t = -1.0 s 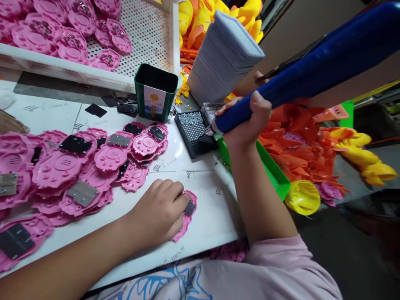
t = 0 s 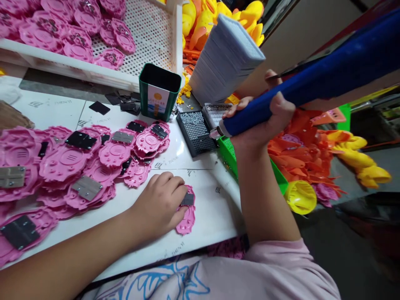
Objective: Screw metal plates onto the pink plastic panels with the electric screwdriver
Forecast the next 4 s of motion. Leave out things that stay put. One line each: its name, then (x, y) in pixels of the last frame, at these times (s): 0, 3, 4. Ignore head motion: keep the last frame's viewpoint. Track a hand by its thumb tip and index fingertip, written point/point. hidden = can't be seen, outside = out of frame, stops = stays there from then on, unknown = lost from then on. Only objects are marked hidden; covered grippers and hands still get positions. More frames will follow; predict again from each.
blue electric screwdriver: hidden (265, 166) (296, 88)
pink plastic panel with dark plate attached: (186, 210) (186, 199) (188, 201)
left hand: (182, 202)/(184, 196) (184, 226)/(182, 186) (188, 232)/(185, 179)

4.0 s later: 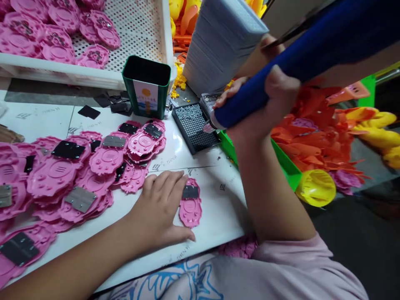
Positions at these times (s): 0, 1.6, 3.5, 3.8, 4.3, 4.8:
blue electric screwdriver: (309, 62) (254, 167) (210, 199) (267, 148) (291, 60) (295, 52)
left hand: (193, 234)/(186, 180) (193, 226)/(192, 174) (194, 225)/(193, 181) (193, 226)/(191, 181) stops
right hand: (271, 66)/(262, 66) (302, 188)/(270, 120) (241, 243)/(193, 183) (294, 133)/(275, 100) (249, 76)/(243, 92) (236, 77)/(220, 90)

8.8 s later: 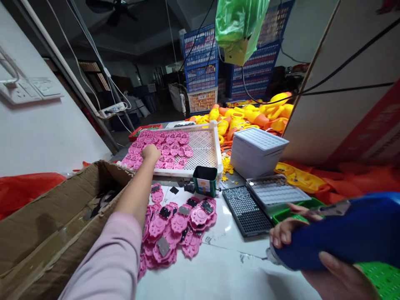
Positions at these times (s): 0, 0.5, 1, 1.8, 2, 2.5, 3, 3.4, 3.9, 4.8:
blue electric screwdriver: (344, 235) (331, 239) (320, 242) (361, 232) (364, 232) (364, 228) (360, 227) (382, 227) (370, 227) (367, 231)
pink plastic panel: hidden hidden hidden outside outside outside outside outside outside (244, 298)
small black metal plate: (174, 190) (174, 190) (174, 190) (174, 190) (178, 194) (194, 207) (222, 230) (241, 279) outside outside
left hand: (160, 153)/(155, 150) (161, 138)/(148, 135) (172, 129)/(156, 123) outside/(253, 277) (204, 226)/(202, 211) (188, 189)/(184, 183) (227, 247)/(222, 224) (239, 281)/(247, 283) (244, 292)/(249, 297) outside

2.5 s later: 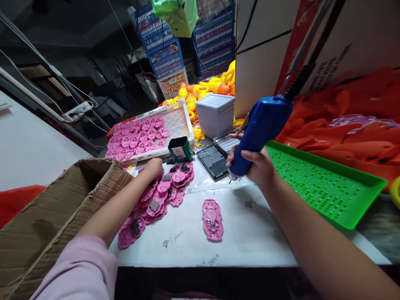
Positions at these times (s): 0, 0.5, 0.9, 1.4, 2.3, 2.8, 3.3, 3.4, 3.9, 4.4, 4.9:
blue electric screwdriver: (259, 135) (256, 134) (262, 128) (258, 132) (258, 135) (249, 142) (248, 142) (248, 142) (249, 143) (251, 140) (231, 116)
pink plastic panel: (212, 220) (212, 220) (212, 220) (212, 220) (215, 217) (215, 215) (215, 214) (214, 214) (214, 214) (214, 214) (217, 198)
small black metal plate: (173, 172) (191, 178) (210, 204) (216, 216) (218, 224) (218, 223) (220, 223) (219, 222) (219, 221) (219, 221) (221, 202)
left hand: (168, 163)/(165, 160) (193, 184)/(191, 174) (207, 205)/(212, 203) (212, 211)/(216, 213) (219, 229)/(216, 224) (217, 223)/(217, 224) (218, 222)/(217, 224) (218, 221)/(217, 224) (218, 220)/(217, 223) (217, 219)/(214, 228) (219, 202)/(217, 211)
right hand: (237, 153)/(231, 138) (237, 154)/(230, 139) (237, 154)/(231, 138) (237, 152)/(232, 132) (237, 152)/(233, 132) (236, 152)/(229, 138) (235, 153)/(229, 137) (235, 152)/(229, 138) (237, 153)/(229, 138) (235, 152)/(230, 136) (213, 130)/(219, 134)

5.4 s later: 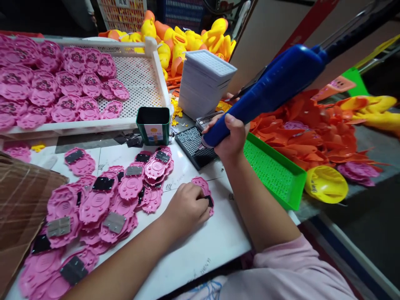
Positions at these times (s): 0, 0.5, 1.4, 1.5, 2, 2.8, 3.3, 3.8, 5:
blue electric screwdriver: (262, 94) (255, 97) (283, 127) (272, 131) (263, 136) (263, 150) (284, 118) (256, 85) (244, 152)
pink plastic panel: (202, 196) (202, 196) (196, 187) (196, 187) (196, 187) (197, 187) (201, 192) (200, 192) (199, 195)
small black metal plate: (208, 202) (207, 201) (202, 192) (202, 193) (202, 192) (203, 193) (206, 195) stops
left hand: (207, 203)/(203, 210) (206, 202)/(202, 210) (203, 194)/(199, 203) (204, 195)/(199, 203) (203, 195)/(200, 203) (206, 202)/(203, 199) (206, 204)/(207, 199) (200, 201)/(203, 191) (208, 207)/(198, 191)
right hand: (225, 113)/(219, 123) (222, 113)/(218, 122) (265, 156)/(241, 142) (259, 155)/(234, 131) (253, 158)/(231, 140) (247, 179)/(224, 164) (256, 131)/(250, 110) (220, 111)/(214, 124) (265, 163)/(232, 135)

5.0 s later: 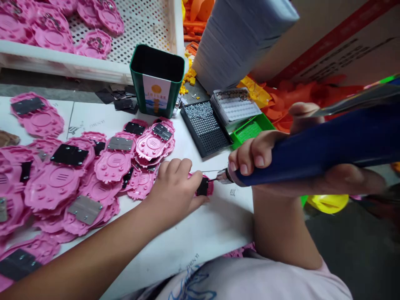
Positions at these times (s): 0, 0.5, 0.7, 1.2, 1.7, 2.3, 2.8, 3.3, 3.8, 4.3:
blue electric screwdriver: (322, 148) (312, 150) (312, 158) (357, 148) outside (369, 21) (372, 11) (371, 10) hidden (349, 157)
left hand: (204, 199)/(196, 180) (205, 198)/(196, 180) (204, 198)/(196, 180) (207, 199)/(195, 180) (201, 199)/(200, 183) (204, 195)/(199, 181) (204, 196)/(198, 181) (204, 195)/(198, 181) (204, 193)/(196, 180) (203, 188)/(191, 179)
right hand: (363, 175)/(311, 110) (348, 185)/(300, 117) (338, 198)/(293, 136) (369, 179)/(336, 124) (276, 72)/(254, 86) (272, 75)/(266, 52) (272, 74)/(265, 47) (268, 74)/(255, 61) (347, 70)/(309, 78) (361, 187)/(343, 152)

